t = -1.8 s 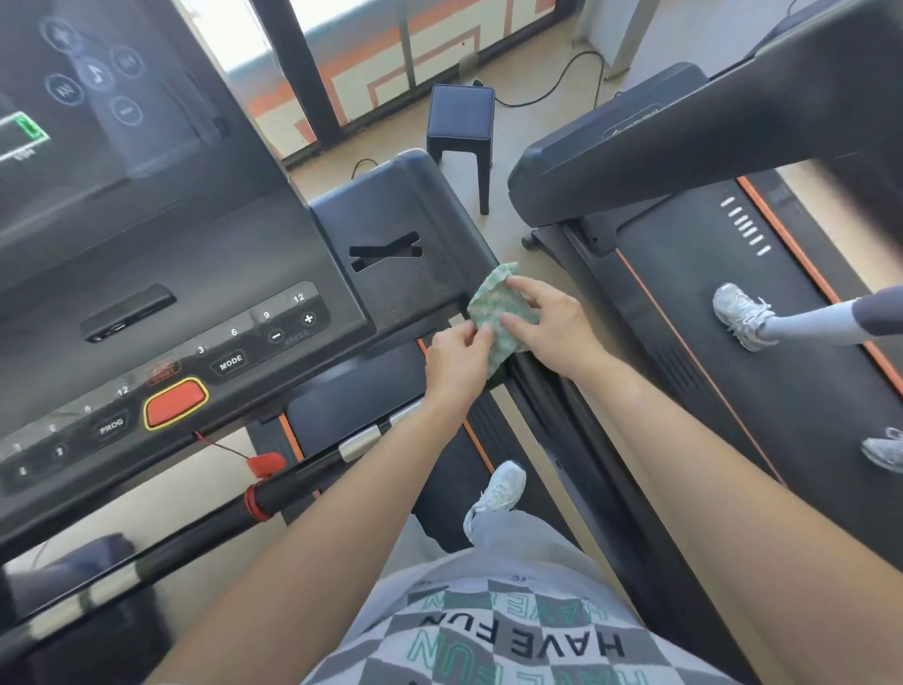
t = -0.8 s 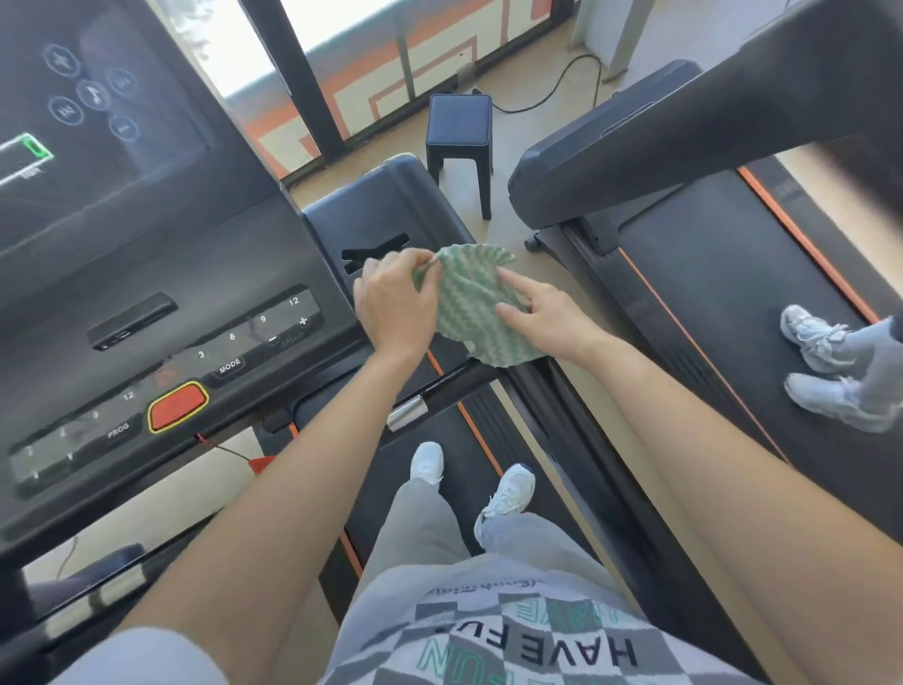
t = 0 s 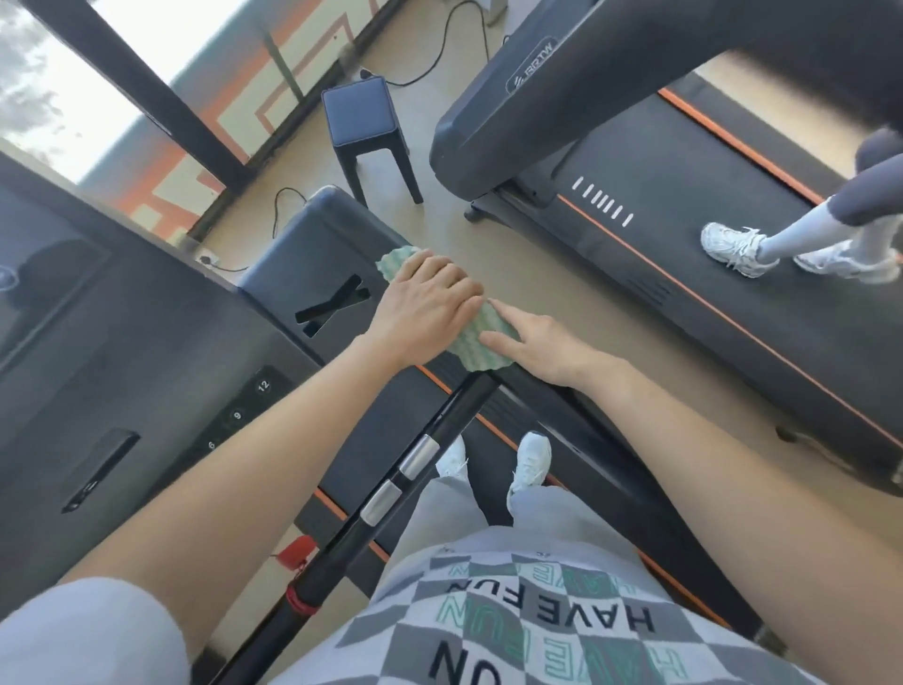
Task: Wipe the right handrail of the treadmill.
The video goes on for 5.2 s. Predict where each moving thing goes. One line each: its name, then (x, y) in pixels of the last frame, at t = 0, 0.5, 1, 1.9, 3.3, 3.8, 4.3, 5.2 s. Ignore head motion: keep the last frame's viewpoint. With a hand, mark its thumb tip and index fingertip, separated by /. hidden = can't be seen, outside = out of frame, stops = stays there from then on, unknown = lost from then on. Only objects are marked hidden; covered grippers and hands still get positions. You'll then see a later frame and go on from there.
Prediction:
green patterned cleaning cloth: (466, 325) (523, 368) (581, 415) (700, 516) (803, 606) (743, 553) (765, 571) (763, 557)
left hand: (472, 296)/(472, 296) (527, 372)/(533, 330) (570, 437)/(589, 378) (685, 549)/(691, 472) (842, 579)/(779, 544) (757, 548)/(713, 492) (775, 533)/(737, 513) (786, 547)/(785, 550)
right hand: (483, 333)/(488, 298) (533, 392)/(548, 339) (575, 447)/(609, 400) (681, 554)/(733, 507) (842, 580)/(805, 587) (771, 560)/(747, 508) (803, 551)/(777, 572) (809, 564)/(802, 551)

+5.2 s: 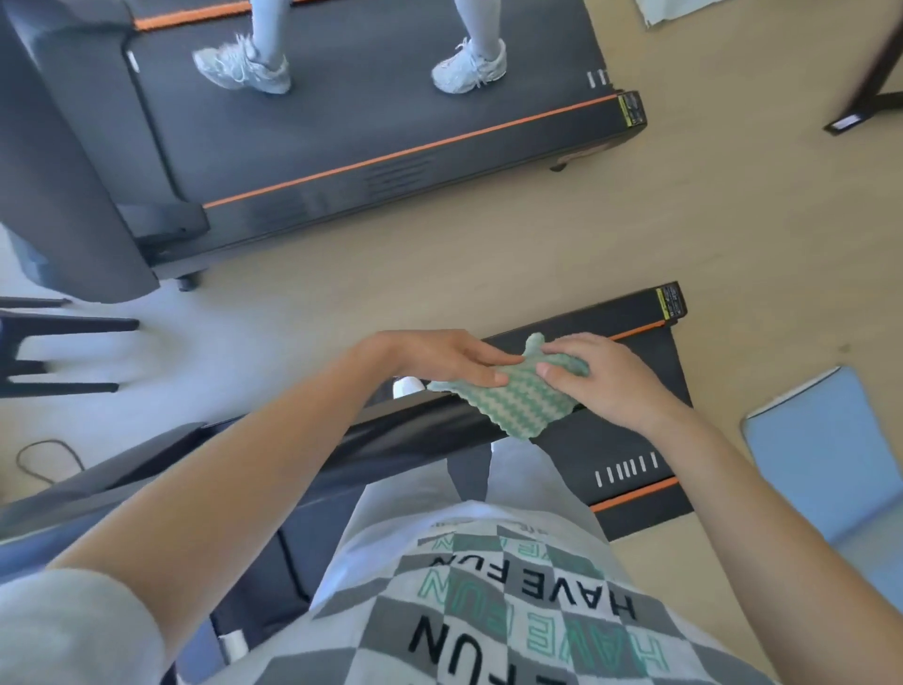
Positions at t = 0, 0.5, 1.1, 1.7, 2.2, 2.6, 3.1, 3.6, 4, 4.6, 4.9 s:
green patterned cleaning cloth: (516, 393) (427, 421) (331, 461) (221, 518) (320, 484) (262, 505) (310, 490) (270, 507) (385, 464) (547, 404) (595, 385)
left hand: (511, 380)/(526, 365) (422, 440)/(421, 387) (346, 473)/(303, 468) (242, 526)/(197, 533) (311, 497)/(294, 511) (259, 514)/(239, 503) (305, 502)/(284, 484) (234, 528)/(237, 498) (359, 481)/(358, 453) (524, 418)/(548, 403) (589, 407)/(596, 404)
right hand: (538, 366)/(540, 346) (436, 420)/(420, 387) (353, 465)/(308, 432) (245, 538)/(180, 484) (321, 471)/(273, 456) (263, 509)/(207, 503) (343, 494)/(272, 493) (300, 519)/(217, 514) (423, 474)/(357, 446) (578, 411)/(540, 369) (625, 375)/(599, 351)

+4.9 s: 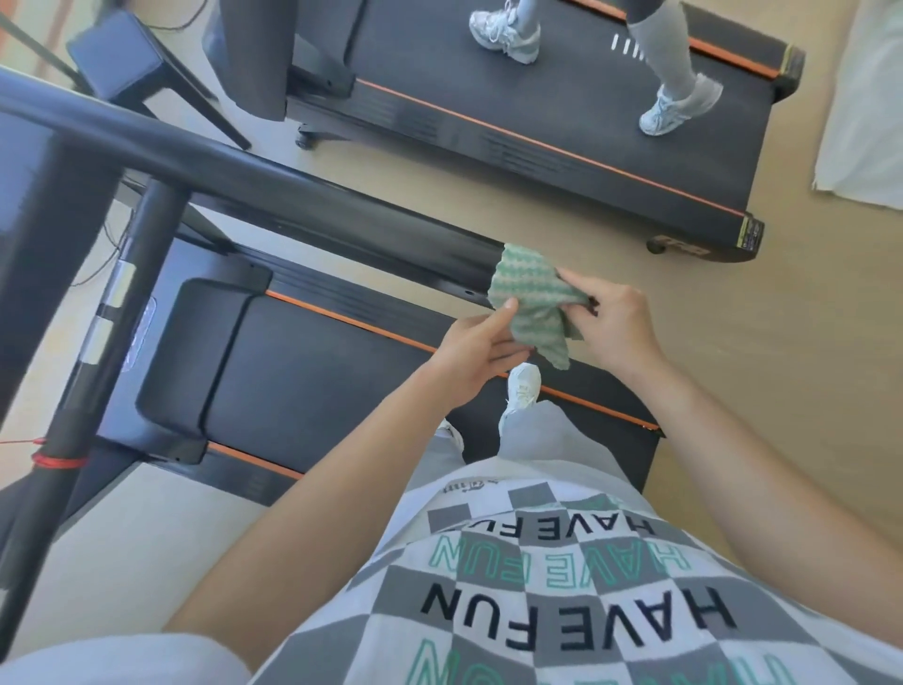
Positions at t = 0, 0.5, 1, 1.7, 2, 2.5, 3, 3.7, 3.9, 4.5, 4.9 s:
green patterned cleaning cloth: (535, 299) (516, 358) (537, 325) (498, 321) (439, 302) (423, 299) (348, 272) (334, 269) (317, 261) (281, 248) (291, 252)
left hand: (516, 306)/(527, 324) (490, 335)/(507, 341) (443, 290)/(498, 301) (434, 290)/(486, 302) (363, 277)/(417, 279) (369, 294)/(398, 288) (307, 260)/(339, 256) (307, 259)/(313, 251) (270, 254)/(298, 240) (220, 249)/(260, 222) (217, 244)/(269, 218)
right hand: (565, 307)/(557, 273) (532, 356)/(523, 359) (598, 300)/(560, 298) (580, 328)/(529, 302) (511, 302)/(471, 286) (437, 314)/(439, 299) (364, 284)/(358, 271) (358, 261)/(343, 243) (337, 245)/(344, 178) (326, 244)/(354, 197) (328, 244)/(355, 199)

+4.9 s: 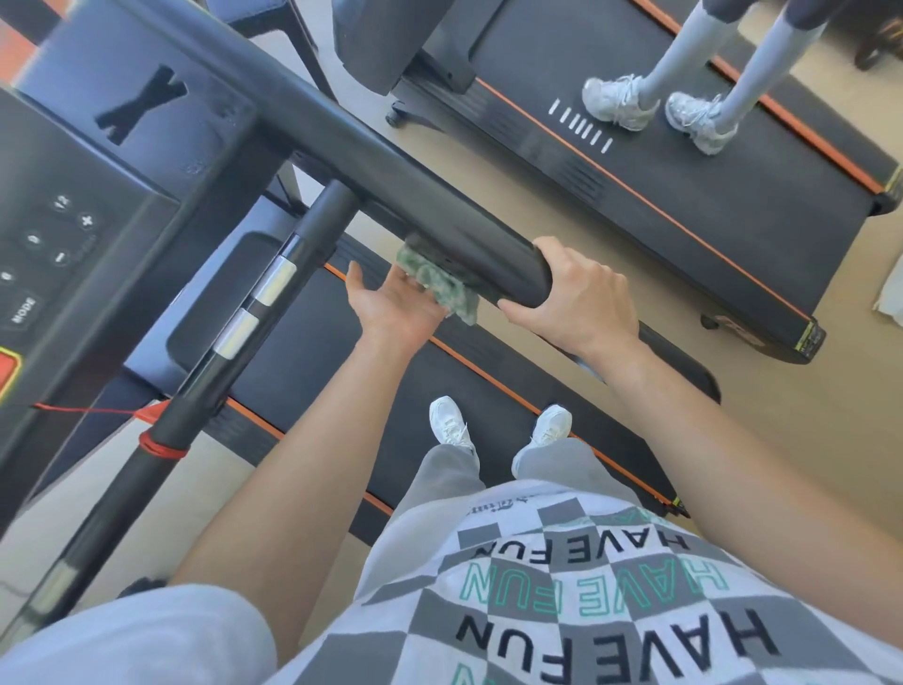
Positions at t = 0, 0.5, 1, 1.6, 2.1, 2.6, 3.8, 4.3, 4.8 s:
green patterned cleaning cloth: (437, 282) (439, 277) (396, 245) (415, 263) (441, 290) (512, 346) (669, 361) (609, 318) (453, 217)
left hand: (368, 256)/(426, 242) (382, 240)/(428, 239) (329, 183)/(394, 194) (335, 183)/(422, 208) (369, 235)/(439, 247) (502, 322)/(504, 317) (666, 397)/(659, 365) (604, 342)/(605, 312) (437, 253)/(436, 236)
right hand: (502, 300)/(538, 258) (500, 298)/(540, 260) (501, 297)/(542, 260) (502, 297)/(540, 253) (506, 305)/(535, 249) (570, 351)/(571, 260) (726, 378)/(700, 361) (630, 359)/(627, 313) (476, 258)/(452, 208)

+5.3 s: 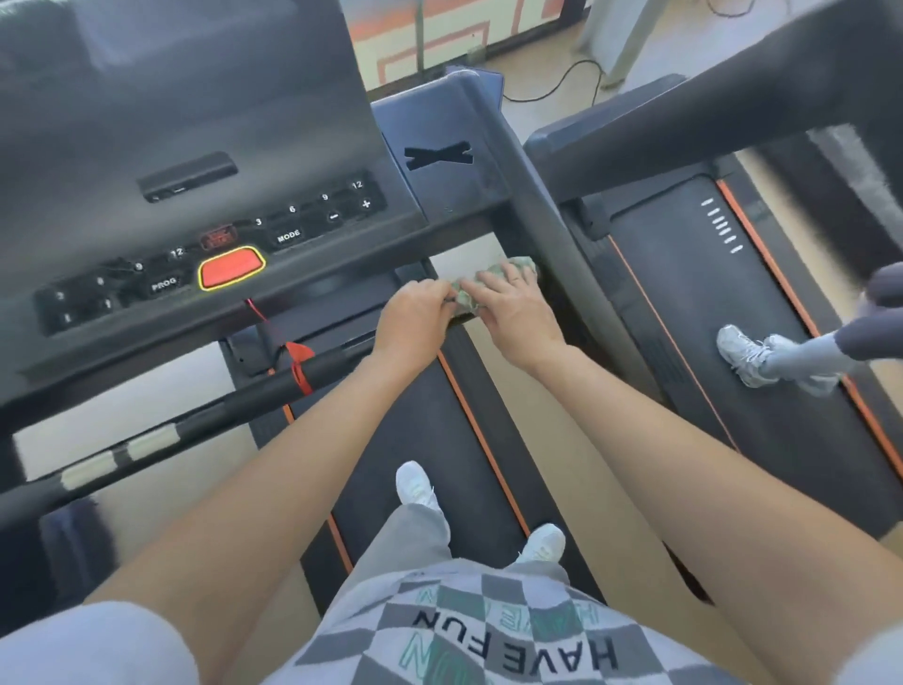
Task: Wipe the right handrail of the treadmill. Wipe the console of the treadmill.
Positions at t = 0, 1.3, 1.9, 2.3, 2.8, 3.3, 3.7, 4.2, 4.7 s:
green patterned cleaning cloth: (491, 282) (332, 340) (402, 354) (357, 367) (349, 365) (355, 367) (404, 341) (508, 309) (510, 288)
left hand: (450, 300)/(445, 300) (332, 382)/(318, 363) (336, 379)/(322, 362) (336, 381)/(323, 361) (331, 389)/(324, 353) (325, 390)/(323, 352) (320, 393)/(322, 354) (356, 376)/(333, 368) (378, 331)/(369, 310)
right hand: (489, 310)/(472, 284) (363, 364)/(334, 341) (421, 355)/(411, 342) (369, 358)/(361, 360) (351, 357)/(344, 362) (354, 344)/(348, 353) (418, 315)/(408, 323) (510, 287)/(509, 289) (519, 301)/(501, 268)

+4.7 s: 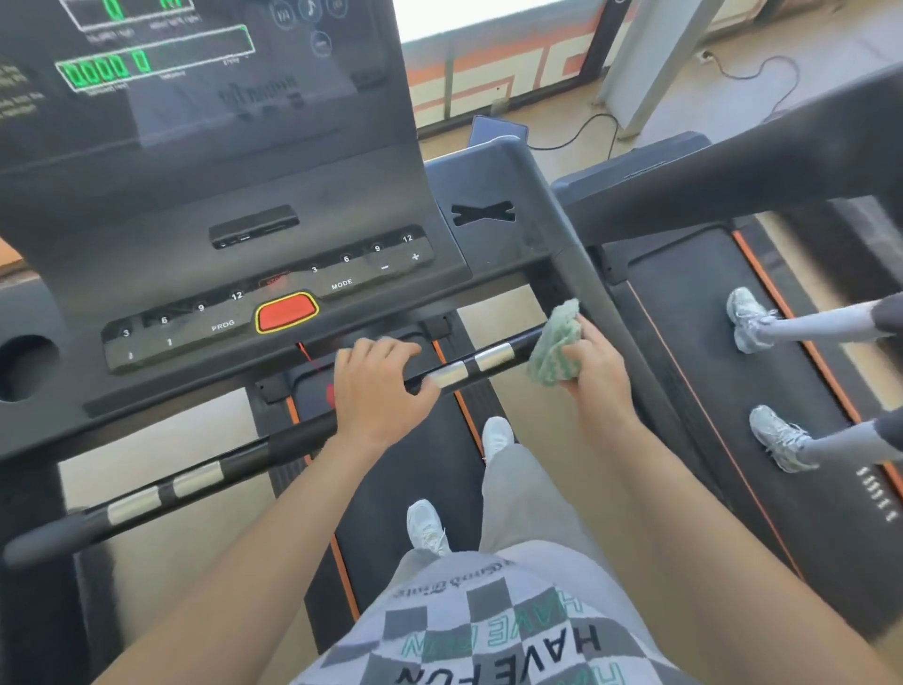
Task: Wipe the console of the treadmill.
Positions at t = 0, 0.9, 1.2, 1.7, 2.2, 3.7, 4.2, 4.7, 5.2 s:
green patterned cleaning cloth: (556, 343) (463, 198) (460, 182) (499, 222) (510, 233) (527, 189) (557, 231) (512, 158) (493, 179)
left hand: (425, 377)/(414, 356) (461, 274)/(445, 239) (460, 274)/(447, 237) (491, 248)/(490, 205) (474, 212)/(470, 196) (537, 178)/(537, 152) (575, 213)/(559, 216) (513, 155)/(490, 131) (486, 207)/(457, 163)
right hand: (565, 357)/(547, 323) (458, 209)/(442, 184) (464, 173)/(456, 167) (518, 237)/(504, 210) (564, 211)/(551, 196) (538, 187)/(527, 189) (570, 228)/(545, 240) (519, 165)/(526, 139) (505, 213)/(505, 172)

